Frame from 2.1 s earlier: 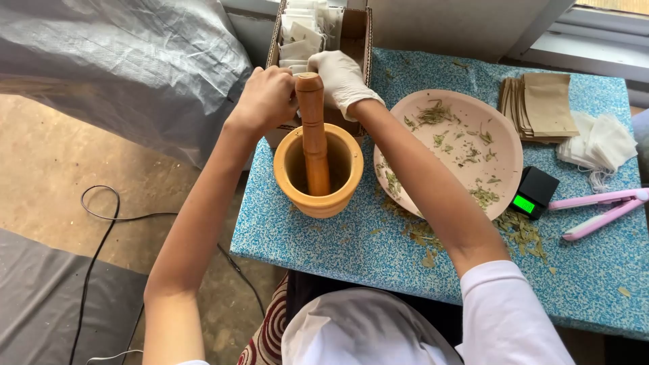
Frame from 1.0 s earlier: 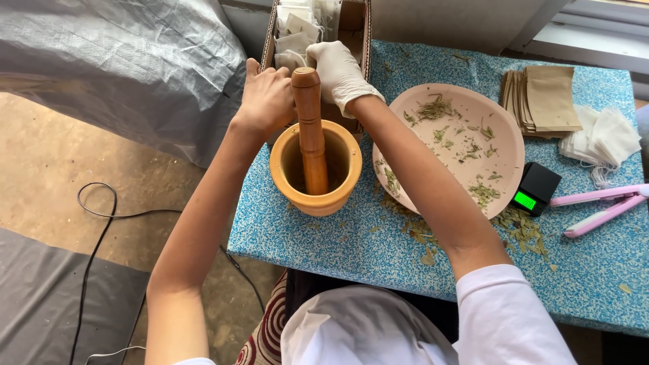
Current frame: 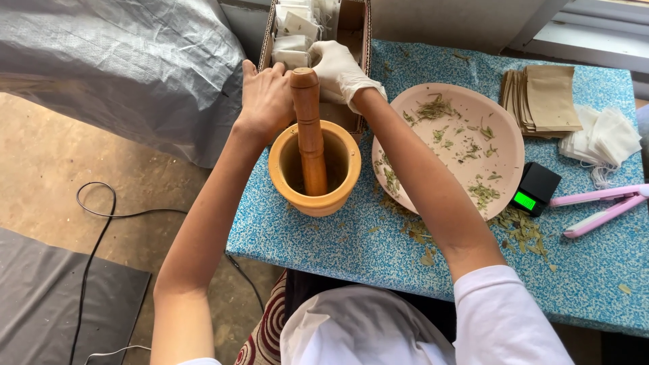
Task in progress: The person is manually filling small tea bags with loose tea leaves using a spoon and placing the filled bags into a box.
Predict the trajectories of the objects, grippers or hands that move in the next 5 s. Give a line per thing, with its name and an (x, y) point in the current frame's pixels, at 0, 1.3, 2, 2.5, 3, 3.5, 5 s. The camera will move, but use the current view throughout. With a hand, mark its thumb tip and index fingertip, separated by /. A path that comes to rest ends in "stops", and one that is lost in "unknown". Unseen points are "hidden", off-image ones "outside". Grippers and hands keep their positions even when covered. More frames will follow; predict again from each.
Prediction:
white drawstring tea bag: (615, 135) (615, 135) (615, 135) (617, 128) (622, 128) (623, 131) (450, 155)
left hand: (296, 88)/(291, 93) (276, 35)/(271, 52) (562, 208)/(553, 200) (560, 160)/(588, 150) (565, 157)/(597, 143) (565, 154)/(591, 144) (460, 144)/(458, 146)
right hand: (303, 75)/(306, 66) (373, 63)/(358, 63) outside (615, 148)/(625, 130) (627, 146)/(624, 142) (645, 139)/(643, 133) (470, 143)/(477, 130)

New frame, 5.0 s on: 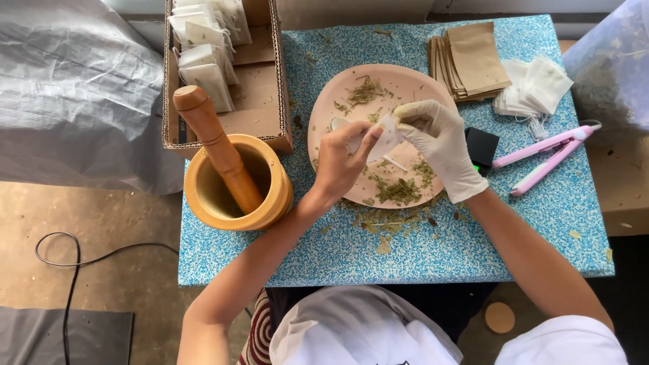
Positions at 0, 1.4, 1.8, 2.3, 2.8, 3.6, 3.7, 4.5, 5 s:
white plastic spoon: (389, 160) (389, 160) (389, 160) (389, 160) (389, 160) (370, 153) (364, 150) (365, 138) (360, 143)
white drawstring tea bag: (381, 139) (380, 129) (380, 129) (381, 137) (381, 134) (359, 118) (346, 111) (316, 101) (320, 104)
left hand: (380, 129)/(382, 130) (387, 136)/(377, 110) (385, 140)/(374, 112) (381, 139)/(383, 123) (390, 145)/(377, 115) (358, 127)/(352, 101) (345, 121)/(337, 100) (321, 109)/(312, 93) (326, 112)/(316, 97)
right hand: (393, 125)/(397, 110) (390, 135)/(393, 129) (387, 135)/(390, 129) (376, 149)/(372, 140) (387, 139)/(385, 136) (377, 157)/(382, 147) (381, 152)/(382, 145) (382, 130)/(372, 131) (376, 138)/(364, 139)

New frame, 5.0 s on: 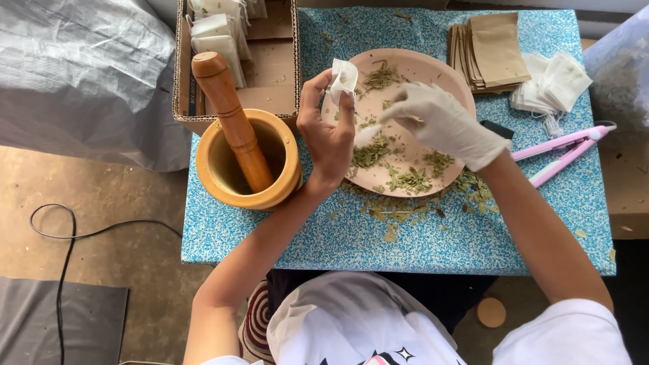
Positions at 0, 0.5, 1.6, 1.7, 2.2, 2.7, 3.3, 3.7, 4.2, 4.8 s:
white plastic spoon: (379, 126) (367, 127) (430, 158) (428, 160) (430, 117) (414, 100) (464, 92) (445, 125) (463, 84) (439, 115)
white drawstring tea bag: (342, 82) (341, 83) (350, 81) (350, 81) (354, 82) stops
left hand: (348, 91)/(337, 75) (348, 89)/(339, 72) (355, 91)/(345, 74) (355, 90)/(346, 74) (358, 92)/(347, 74) (359, 92)/(351, 75) stops
right hand: (392, 123)/(379, 124) (389, 119)/(368, 121) (457, 161)/(443, 148) (453, 163)/(440, 149) (454, 121)/(440, 113) (441, 100)/(429, 96) (483, 92)/(478, 90) (464, 135)/(456, 124) (485, 86)/(474, 84) (458, 113)/(450, 108)

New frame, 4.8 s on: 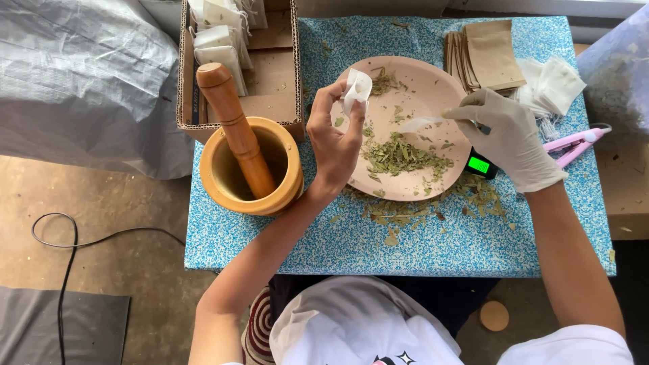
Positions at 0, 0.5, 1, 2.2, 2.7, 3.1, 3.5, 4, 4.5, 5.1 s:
white plastic spoon: (436, 121) (400, 100) (400, 92) (408, 82) (388, 105) (425, 115) (471, 125) (428, 142) (451, 105) (415, 121)
white drawstring tea bag: (357, 90) (356, 90) (356, 89) (353, 88) (353, 88) (354, 90) (370, 105) (375, 124) (383, 128) (381, 132)
left hand: (360, 100)/(352, 86) (359, 100)/(350, 84) (358, 98)/(349, 82) (357, 99)/(348, 82) (355, 100)/(349, 83) (357, 99)/(350, 83) (370, 114)/(364, 98) (377, 131)/(370, 110) (389, 138)/(379, 117) (387, 139)/(380, 117)
right hand: (455, 118)/(447, 114) (421, 92)/(406, 93) (419, 86)/(404, 87) (429, 80)/(417, 76) (408, 103)/(397, 100) (446, 115)/(434, 109) (503, 112)/(485, 118) (443, 147)/(432, 134) (480, 97)/(462, 97) (434, 97)/(453, 127)

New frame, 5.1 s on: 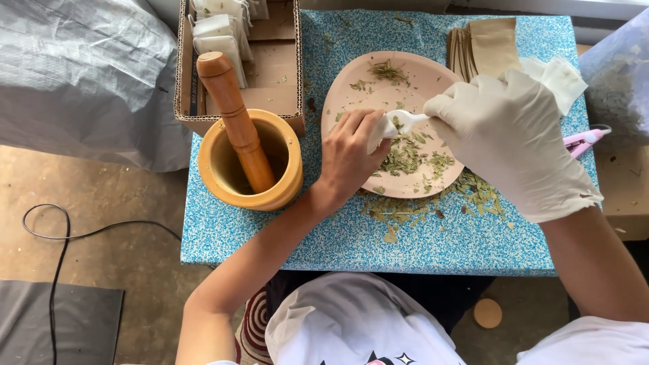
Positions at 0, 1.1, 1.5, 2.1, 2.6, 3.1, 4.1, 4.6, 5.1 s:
white plastic spoon: (420, 118) (426, 117) (419, 126) (434, 124) (440, 121) (432, 106) (432, 131) (428, 129) (414, 136)
white drawstring tea bag: (383, 128) (388, 129) (388, 130) (364, 107) (365, 110) (366, 113) (367, 112) (361, 110) (368, 126)
left hand: (390, 135)/(383, 113) (406, 147)/(394, 102) (406, 140)/(394, 105) (368, 117)/(365, 95) (371, 117)/(366, 86) (376, 117)/(367, 85) (378, 116)/(368, 89) (368, 114)/(362, 94) (374, 132)/(376, 120)
right hand: (440, 93)/(458, 125) (444, 102)/(435, 109) (426, 123)/(427, 116) (466, 108)/(451, 112) (463, 101)/(457, 103) (459, 88)/(451, 91) (452, 111)/(444, 115) (446, 103)/(443, 114) (432, 116)/(430, 126)

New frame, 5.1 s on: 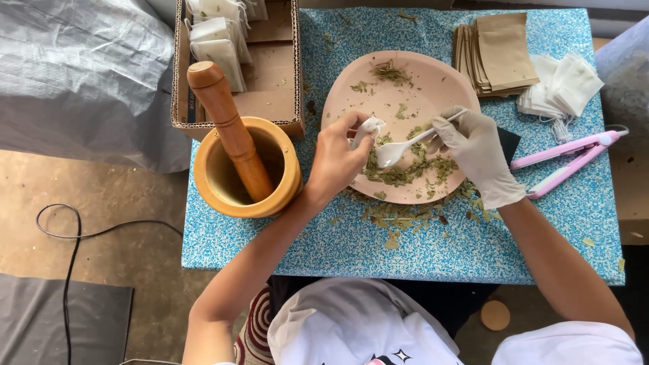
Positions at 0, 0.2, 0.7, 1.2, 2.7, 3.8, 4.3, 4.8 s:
white plastic spoon: (414, 141) (407, 142) (439, 117) (453, 111) (413, 109) (476, 116) (423, 152) (445, 114)
white drawstring tea bag: (367, 131) (372, 130) (368, 119) (381, 132) (355, 111) (359, 114) (361, 116) (364, 119)
left hand: (373, 137)/(375, 124) (374, 133)/(378, 124) (377, 124)/(370, 105) (393, 140)/(383, 112) (364, 120)/(353, 83) (369, 120)/(360, 87) (371, 123)/(361, 90) (374, 126)/(363, 90)
right hand: (433, 121)/(431, 131) (428, 121)/(426, 131) (470, 91)/(458, 101) (502, 98)/(485, 101) (440, 101)/(436, 102) (503, 90)/(487, 105) (443, 135)/(439, 139) (476, 94)/(464, 102)

